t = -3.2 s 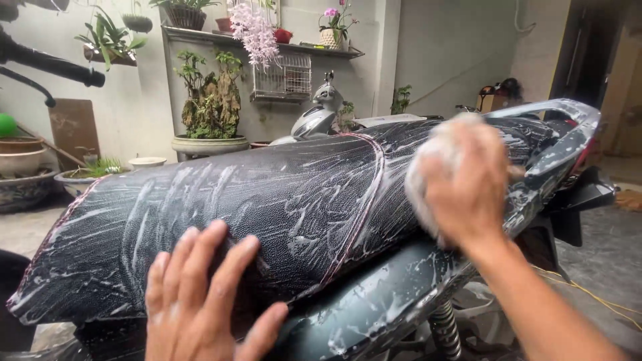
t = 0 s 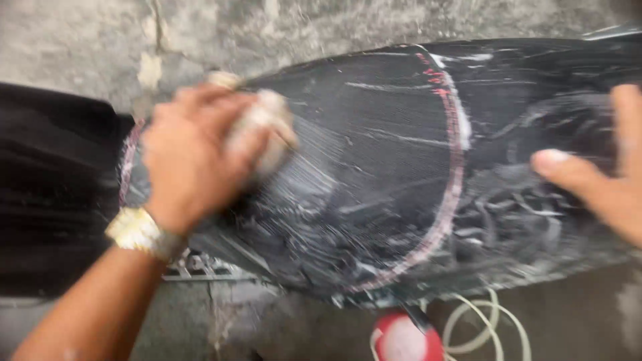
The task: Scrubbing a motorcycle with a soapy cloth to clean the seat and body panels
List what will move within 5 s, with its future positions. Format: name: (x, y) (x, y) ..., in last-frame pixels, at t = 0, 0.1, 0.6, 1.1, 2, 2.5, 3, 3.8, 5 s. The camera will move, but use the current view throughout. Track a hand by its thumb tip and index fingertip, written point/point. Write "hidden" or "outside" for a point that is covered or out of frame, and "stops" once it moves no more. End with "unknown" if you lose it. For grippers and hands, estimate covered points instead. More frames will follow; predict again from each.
soapy off-white cloth: (256, 125) (248, 119) (272, 146) (263, 137) (296, 56) (183, 129) (331, 179) (298, 122) (264, 123)
left hand: (282, 135)/(270, 100) (285, 126)/(271, 88) (305, 144)/(286, 118) (293, 144)/(283, 110) (311, 34)/(312, 44) (203, 120)/(189, 102) (361, 194)/(348, 160) (335, 135)/(319, 108) (307, 126)/(282, 106)

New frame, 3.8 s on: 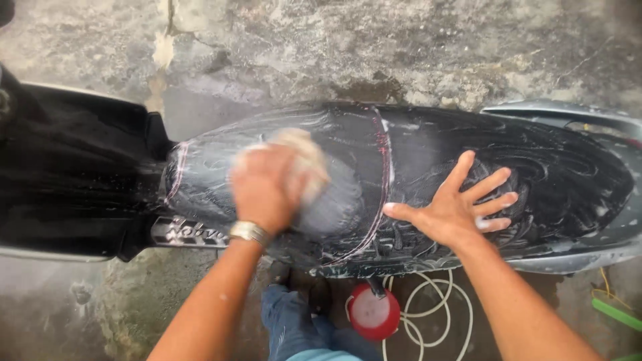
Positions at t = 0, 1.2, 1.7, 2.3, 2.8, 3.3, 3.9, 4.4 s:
soapy off-white cloth: (288, 165) (267, 159) (340, 186) (291, 124) (206, 156) (426, 192) (456, 218) (525, 220)
left hand: (310, 176)/(302, 155) (295, 163)/(279, 145) (347, 197)/(344, 168) (325, 129)/(312, 111) (219, 154)/(202, 147) (402, 205)/(402, 165) (386, 183)/(332, 142) (394, 194)/(331, 141)
right hand: (382, 209)/(474, 154) (385, 208)/(477, 153) (387, 213)/(473, 153) (381, 210)/(470, 152) (383, 209)/(475, 153) (384, 231)/(406, 168) (428, 218)/(472, 201) (507, 199)/(559, 210)

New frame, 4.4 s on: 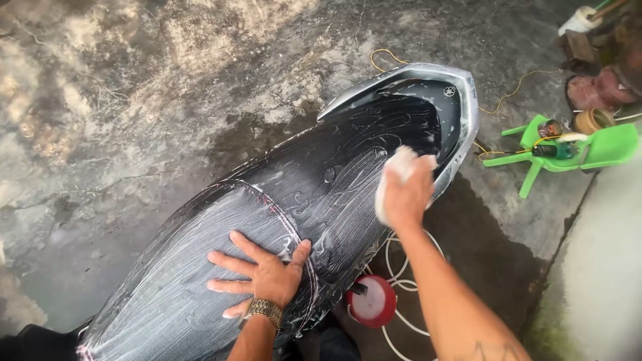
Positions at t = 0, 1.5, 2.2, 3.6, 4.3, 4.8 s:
soapy off-white cloth: (403, 183) (414, 124) (414, 119) (421, 130) (412, 138) (438, 109)
left hand: (310, 238)/(230, 235) (323, 239)/(235, 233) stops
right hand: (383, 177)/(415, 161) (401, 132)/(397, 110) (395, 138)/(405, 106) (394, 138)/(408, 109) (385, 174)/(413, 118) (411, 108)/(425, 88)

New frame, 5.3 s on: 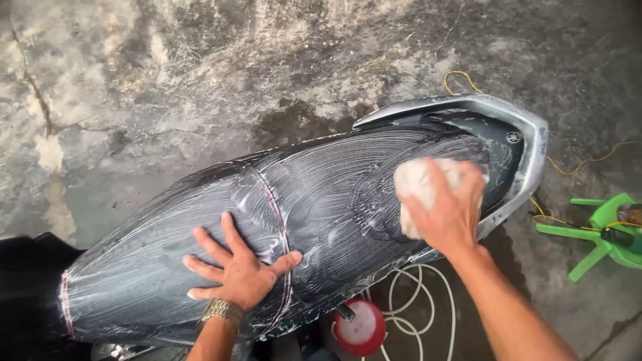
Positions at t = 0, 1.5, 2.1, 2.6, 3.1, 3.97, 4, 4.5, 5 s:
soapy off-white cloth: (433, 191) (387, 214) (303, 236) (206, 223) (125, 214) (263, 273) (269, 272) (166, 317) (65, 313)
left hand: (307, 254)/(225, 215) (282, 236)/(223, 214) (340, 247)/(292, 205) (254, 214)/(217, 203) (148, 190)/(137, 198) (304, 277)/(276, 253) (302, 282)/(275, 257) (171, 298)/(133, 308) (70, 296)/(46, 299)
right hand: (415, 187)/(443, 156) (373, 227)/(383, 190) (357, 191)/(364, 169) (373, 185)/(393, 159) (375, 187)/(393, 162) (376, 186)/(392, 163) stops

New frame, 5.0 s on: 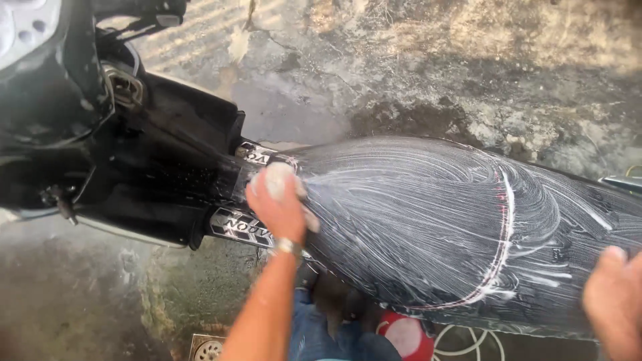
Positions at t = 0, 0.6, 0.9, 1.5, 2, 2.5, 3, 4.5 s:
soapy off-white cloth: (282, 190) (318, 148) (315, 159) (478, 237) (551, 305) (536, 297) outside outside
left hand: (295, 179)/(272, 170) (339, 148)/(323, 141) (337, 171)/(327, 146) (463, 254)/(475, 204) (449, 245)/(417, 175) (483, 241)/(425, 168) (482, 246)/(423, 168) (484, 246)/(430, 167)

